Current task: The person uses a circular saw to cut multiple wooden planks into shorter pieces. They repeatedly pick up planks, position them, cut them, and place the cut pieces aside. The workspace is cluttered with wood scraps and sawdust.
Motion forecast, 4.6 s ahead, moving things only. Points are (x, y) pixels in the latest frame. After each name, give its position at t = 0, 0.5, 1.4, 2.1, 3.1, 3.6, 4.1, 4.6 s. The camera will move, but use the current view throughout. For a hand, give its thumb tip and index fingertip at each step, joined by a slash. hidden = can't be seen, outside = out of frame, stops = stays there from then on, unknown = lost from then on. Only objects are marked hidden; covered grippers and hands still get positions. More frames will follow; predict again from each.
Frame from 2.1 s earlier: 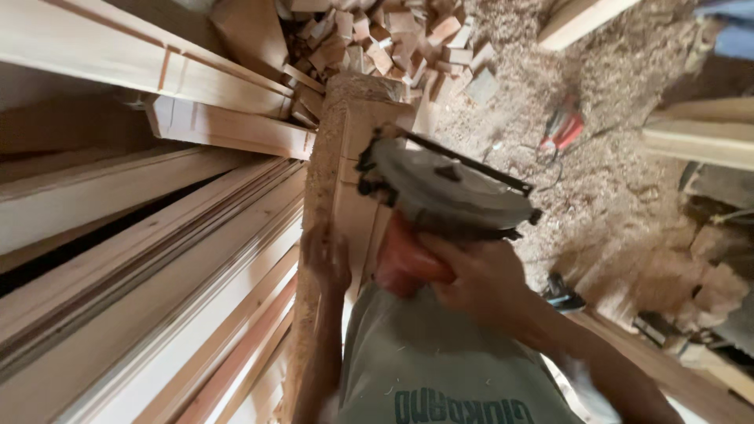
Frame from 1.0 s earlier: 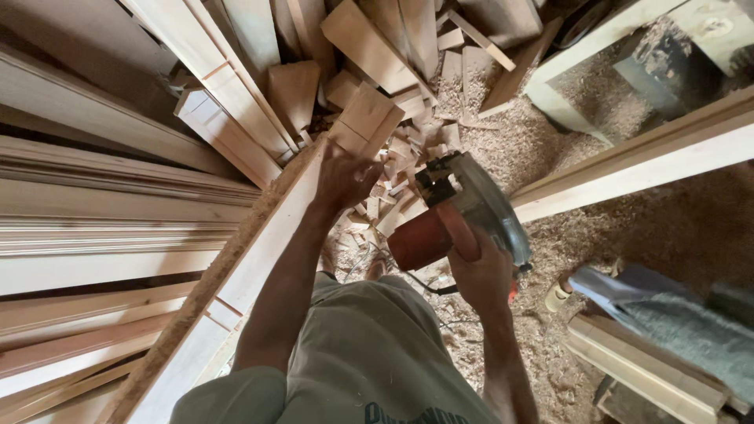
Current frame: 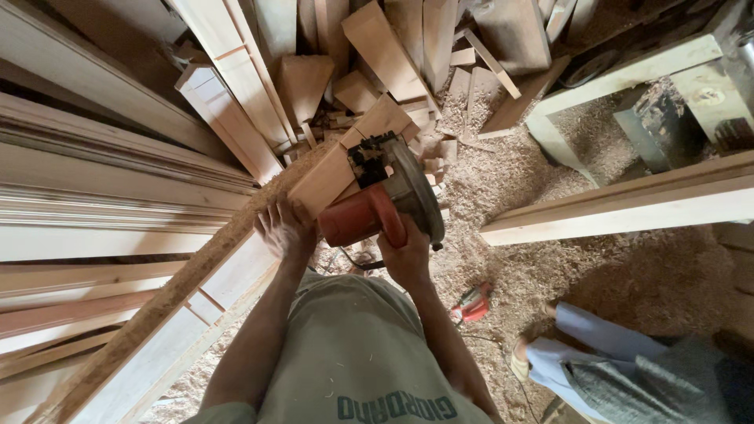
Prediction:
red and grey circular saw: (386, 198) (385, 185) (383, 172) (383, 164) (361, 130) (369, 131) (357, 181) (337, 168)
long pale grooved wooden plank: (222, 289) (226, 288) (232, 290) (238, 291) (238, 292) (239, 290) (175, 264) (176, 263)
left hand: (295, 202)/(284, 190) (304, 206)/(286, 194) (310, 212)/(290, 198) (315, 211)/(295, 198) (314, 213)/(297, 202) (321, 206)/(303, 195) (247, 185)/(233, 179) (239, 182)/(232, 177)
right hand: (381, 233)/(387, 217) (379, 224)/(385, 211) (376, 207)/(381, 192) (377, 201)/(384, 183) (364, 162)/(369, 144) (375, 150)/(385, 124) (373, 209)/(371, 190) (358, 187)/(353, 170)

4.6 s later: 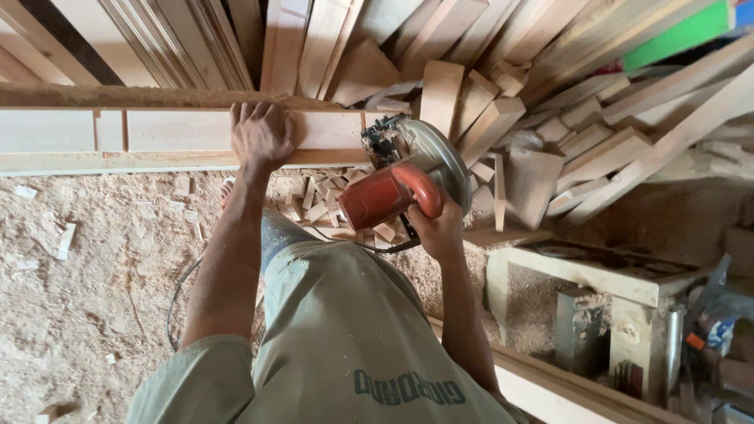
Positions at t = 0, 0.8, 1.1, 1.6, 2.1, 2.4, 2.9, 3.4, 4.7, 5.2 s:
red and grey circular saw: (406, 179) (407, 156) (407, 150) (387, 124) (417, 165) (440, 221) (439, 254) (420, 246) (308, 320) (274, 328)
long pale grooved wooden plank: (153, 133) (157, 144) (157, 144) (153, 147) (152, 132) (139, 126) (139, 126) (139, 126) (85, 140) outside
left hand: (289, 117)/(281, 107) (303, 122)/(295, 115) (304, 124)/(297, 114) (301, 121)/(293, 115) (294, 114)/(287, 106) (381, 193)/(387, 166) (421, 264)/(462, 241) (413, 265)/(439, 235) (25, 185)/(57, 105) (53, 36)/outside
right hand: (412, 207)/(417, 191) (419, 188)/(417, 176) (417, 182)/(417, 168) (398, 155)/(400, 142) (424, 196)/(428, 174) (433, 253)/(437, 226) (405, 288)/(396, 258) (387, 282)/(384, 256) (302, 304)/(309, 295) (275, 307)/(277, 306)

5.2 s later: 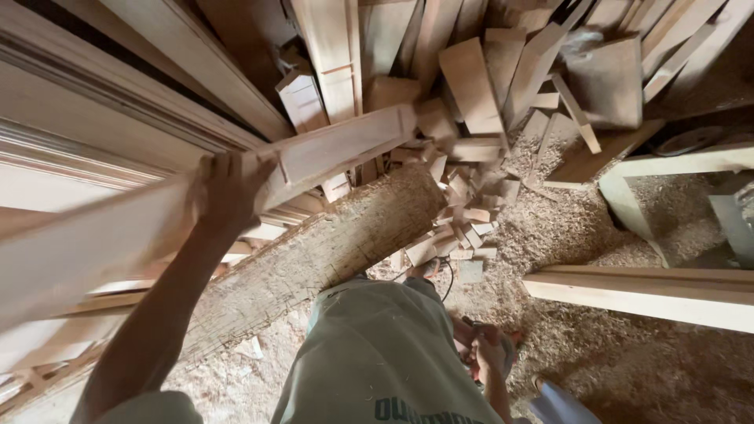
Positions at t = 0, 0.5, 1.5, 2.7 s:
red and grey circular saw: (481, 347) (481, 344) hidden (490, 316)
long pale grooved wooden plank: (242, 186) outside outside hidden
left hand: (255, 222)/(273, 165) (345, 93)/(364, 89) (352, 73)/(360, 55) (333, 284)/(307, 262)
right hand: (472, 330)/(472, 328) (468, 311)/(468, 310) (473, 306)/(479, 295) (471, 300)/(473, 290)

